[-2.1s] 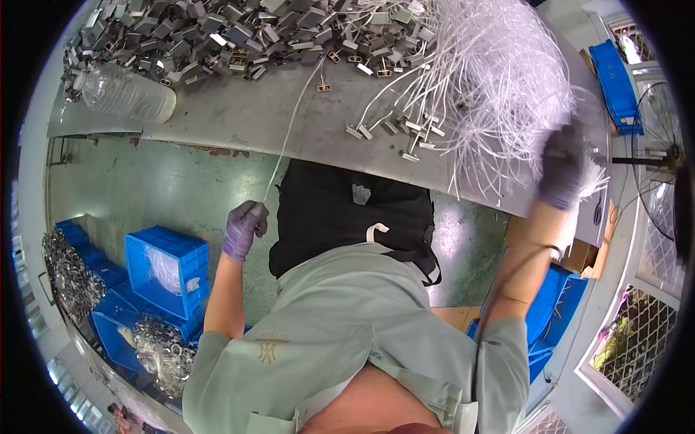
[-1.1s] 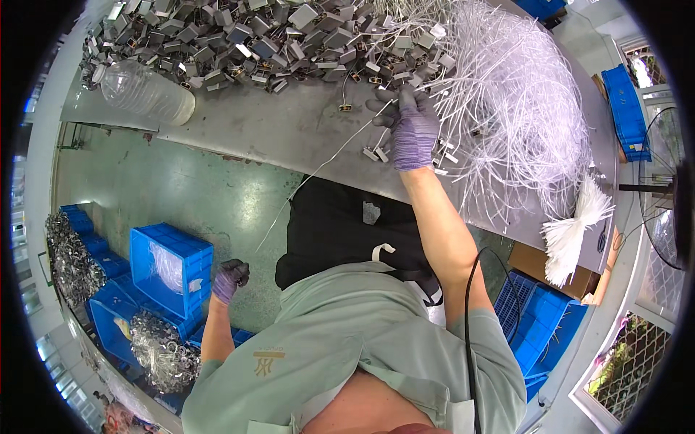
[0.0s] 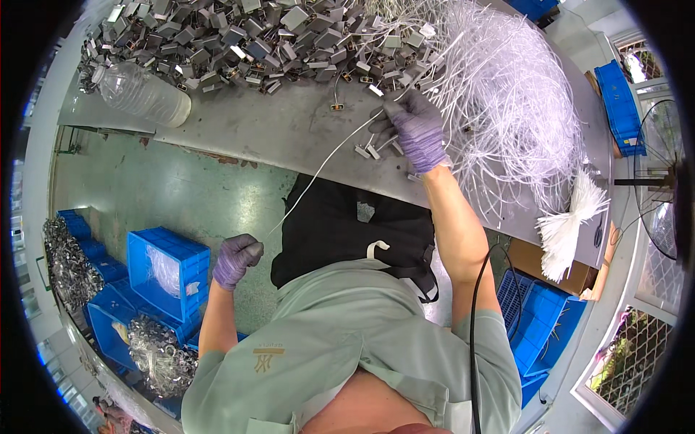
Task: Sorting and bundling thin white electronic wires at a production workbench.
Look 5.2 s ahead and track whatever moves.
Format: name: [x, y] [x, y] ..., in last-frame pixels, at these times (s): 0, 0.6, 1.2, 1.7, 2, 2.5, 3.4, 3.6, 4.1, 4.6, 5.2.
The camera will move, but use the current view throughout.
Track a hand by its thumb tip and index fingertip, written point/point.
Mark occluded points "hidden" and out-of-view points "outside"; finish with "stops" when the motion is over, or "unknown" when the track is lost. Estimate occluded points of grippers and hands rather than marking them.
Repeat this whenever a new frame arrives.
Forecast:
thin white wire with metal end piece: [327, 161] [349, 179] [356, 170] [350, 169] [382, 129] [391, 144] hidden hidden hidden hidden hidden
thin white wire with metal end piece: [336, 94] [336, 94] [336, 94] [336, 94] [336, 94] [336, 94] [338, 91] [339, 90] [328, 91] [315, 121] [310, 147]
translucent white sleeve tube: [418, 81] [416, 109] [428, 109] [428, 103] [451, 68] [445, 90] hidden hidden hidden hidden hidden
translucent white sleeve tube: hidden hidden hidden hidden hidden hidden hidden hidden [537, 209] [516, 222] hidden
left hand: [259, 247]/[257, 256] [293, 243]/[289, 251] [298, 223]/[295, 231] [305, 190]/[305, 201] [318, 189]/[326, 192] [324, 203]/[333, 201] [366, 117]/[351, 95] [343, 106]/[336, 88] [313, 124]/[318, 105] [283, 160]/[288, 148] [277, 208]/[286, 206]
right hand: [387, 101]/[385, 101] [396, 103]/[388, 101] [423, 101]/[410, 107] [358, 153]/[353, 157] [360, 151]/[358, 152] [430, 106]/[417, 102] [445, 114]/[453, 107] [529, 182]/[531, 179] [531, 225]/[533, 228] [507, 259]/[507, 252] [531, 218]/[526, 214]

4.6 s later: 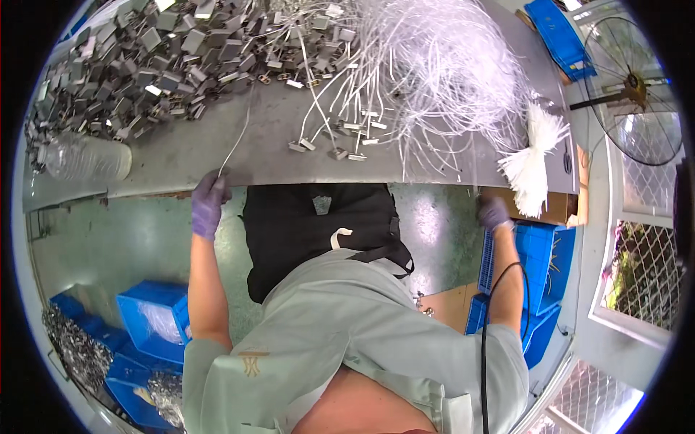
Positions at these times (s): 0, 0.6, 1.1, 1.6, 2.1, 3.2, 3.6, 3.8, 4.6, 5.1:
thin white wire with metal end piece: [241, 136] [243, 161] [254, 190] [247, 186] [253, 187] [277, 148] [299, 127] [313, 105] hidden hidden
translucent white sleeve tube: [475, 168] hidden hidden [323, 81] [329, 75] [290, 83] [327, 83] [345, 55] hidden hidden
left hand: [224, 183]/[226, 170] [231, 231]/[240, 226] [234, 307]/[245, 315] [217, 295]/[227, 307] [223, 290]/[232, 301] [255, 220]/[267, 228] [256, 169]/[264, 156] [289, 119]/[271, 106] [297, 54]/[283, 37] [250, 113]/[243, 100]
right hand: [477, 206]/[475, 200] [482, 159]/[476, 157] [266, 132]/[272, 123] [302, 87]/[297, 89] [309, 87]/[304, 91] [272, 160]/[276, 162] [264, 175]/[270, 179] [308, 112]/[311, 113] [457, 153]/[455, 151] [448, 171]/[450, 167]

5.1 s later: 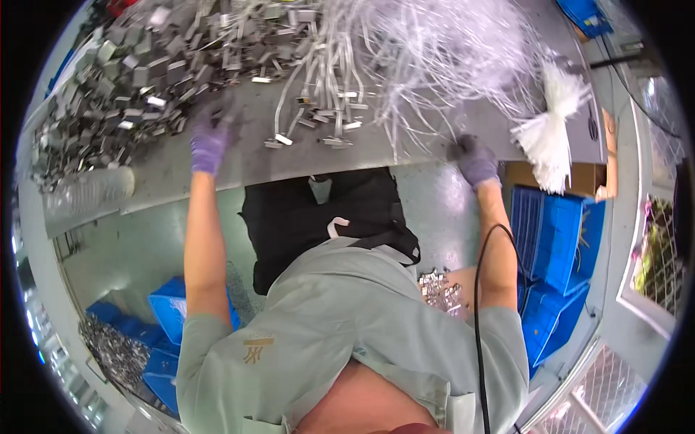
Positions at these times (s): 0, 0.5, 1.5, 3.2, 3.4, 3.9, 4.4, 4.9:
thin white wire with metal end piece: hidden hidden [246, 94] [245, 181] [245, 180] [254, 184] [266, 180] [267, 176]
translucent white sleeve tube: hidden [458, 138] [581, 191] [291, 42] [285, 41] [293, 56] [291, 77] [219, 86]
left hand: [232, 112]/[225, 100] [259, 80]/[236, 67] [250, 114]/[250, 107] [235, 285]/[240, 296] [233, 285]/[237, 296] [243, 271]/[249, 283] [245, 252]/[247, 268] [250, 244]/[252, 260]
right hand: [460, 149]/[463, 143] [466, 162]/[471, 160] [570, 219]/[569, 212] [283, 55]/[274, 55] [278, 66]/[270, 68] [274, 80]/[271, 84] [273, 113]/[269, 119] [260, 156]/[259, 151]

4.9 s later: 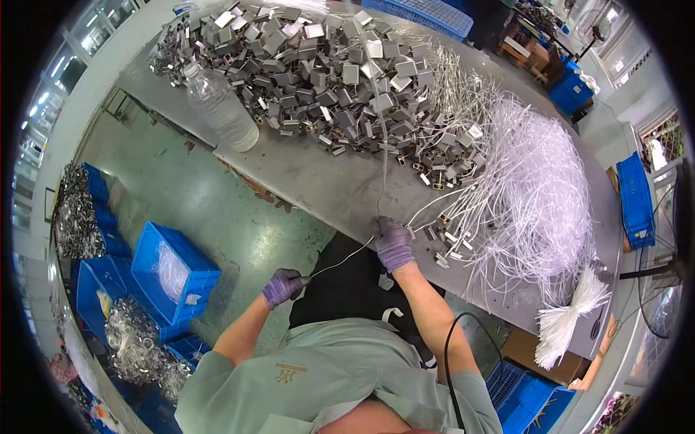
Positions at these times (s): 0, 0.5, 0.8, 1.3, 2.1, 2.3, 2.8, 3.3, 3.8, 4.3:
thin white wire with metal end piece: [367, 243] [382, 230] [389, 229] [413, 217] hidden hidden hidden hidden hidden hidden
thin white wire with metal end piece: hidden hidden hidden hidden hidden [397, 161] [392, 170] [392, 175] [370, 214] [345, 236]
translucent white sleeve tube: [386, 152] [454, 176] [441, 190] [469, 181] hidden hidden hidden hidden hidden hidden
translucent white sleeve tube: hidden hidden hidden hidden hidden hidden [506, 291] [521, 331] [490, 285] [423, 203]
left hand: [309, 279]/[298, 291] [318, 265]/[306, 275] [337, 261]/[326, 273] [361, 234]/[354, 245] [382, 185]/[387, 159] [393, 173]/[401, 148] [376, 189]/[376, 177] [373, 189]/[372, 183] [352, 234]/[352, 235] [263, 301]/[262, 312]
right hand: [375, 226]/[375, 221] [416, 202]/[412, 200] [399, 217]/[392, 219] [396, 224]/[391, 228] [525, 252]/[524, 249] [502, 302]/[507, 297] [506, 302]/[510, 305] [515, 382]/[512, 383] [477, 280]/[478, 271] [377, 208]/[376, 203]

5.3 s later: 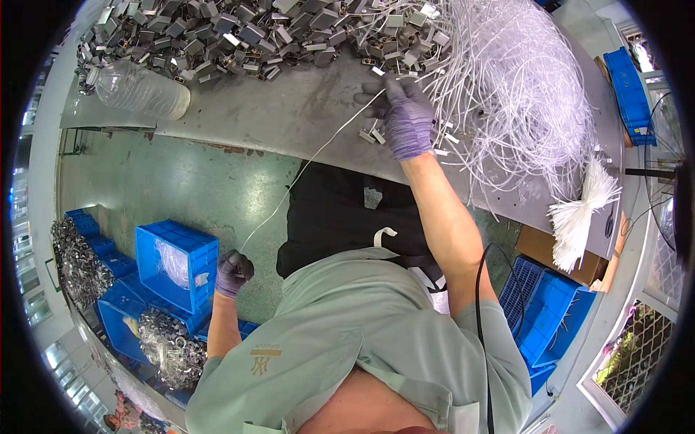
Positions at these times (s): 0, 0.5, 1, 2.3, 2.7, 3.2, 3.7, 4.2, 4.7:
thin white wire with metal end piece: [308, 163] [305, 150] [346, 120] hidden hidden hidden hidden hidden hidden
thin white wire with metal end piece: hidden hidden hidden hidden hidden hidden [291, 86] [277, 151] [281, 155]
translucent white sleeve tube: [424, 77] [355, 51] [372, 61] hidden hidden hidden hidden hidden hidden
translucent white sleeve tube: hidden hidden hidden hidden hidden [646, 218] [545, 120] [364, 53] [393, 56]
left hand: [235, 256]/[238, 267] [253, 227]/[261, 244] [301, 186]/[300, 206] [286, 172]/[292, 168] [306, 72]/[320, 73] [314, 52]/[325, 49] [293, 123]/[300, 120] [263, 257]/[265, 264] [244, 265]/[253, 277]
right hand: [394, 77]/[387, 80] [326, 99]/[316, 98] [323, 139]/[331, 147] [375, 37]/[378, 41] [518, 143]/[513, 158] [633, 228]/[628, 226] [406, 118]/[395, 119] [300, 100]/[290, 99] [363, 71]/[357, 67]

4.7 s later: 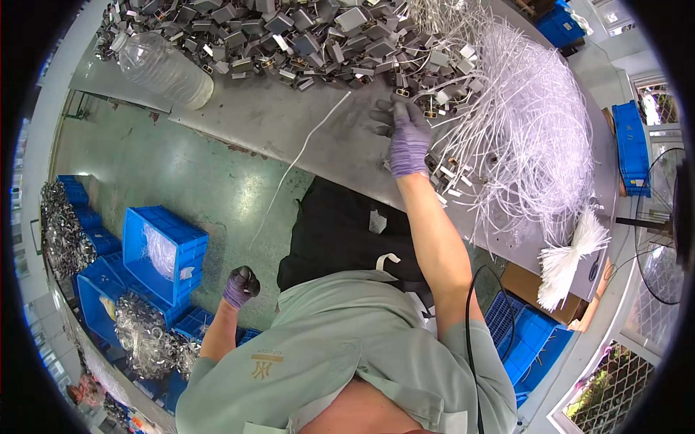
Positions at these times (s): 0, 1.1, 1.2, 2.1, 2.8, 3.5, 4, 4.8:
thin white wire with metal end piece: [293, 165] [346, 175] [347, 174] [395, 158] hidden hidden hidden hidden
thin white wire with metal end piece: hidden hidden hidden hidden hidden [413, 105] [412, 100] [393, 144]
translucent white sleeve tube: [429, 93] [418, 86] [414, 82] [437, 129] hidden hidden hidden hidden
translucent white sleeve tube: hidden hidden hidden hidden hidden [492, 243] [526, 291] [540, 232]
left hand: [242, 270]/[248, 282] [279, 244]/[274, 257] [286, 238]/[281, 252] [337, 203]/[346, 194] [392, 158]/[384, 130] [351, 147]/[352, 137] [419, 107]/[407, 88] [349, 169]/[348, 168]
right hand: [398, 102]/[391, 96] [377, 138]/[364, 139] [366, 149]/[360, 149] [376, 166]/[377, 163] [493, 140]/[494, 140] [491, 266]/[494, 263] [519, 339]/[517, 336] [545, 254]/[547, 244]

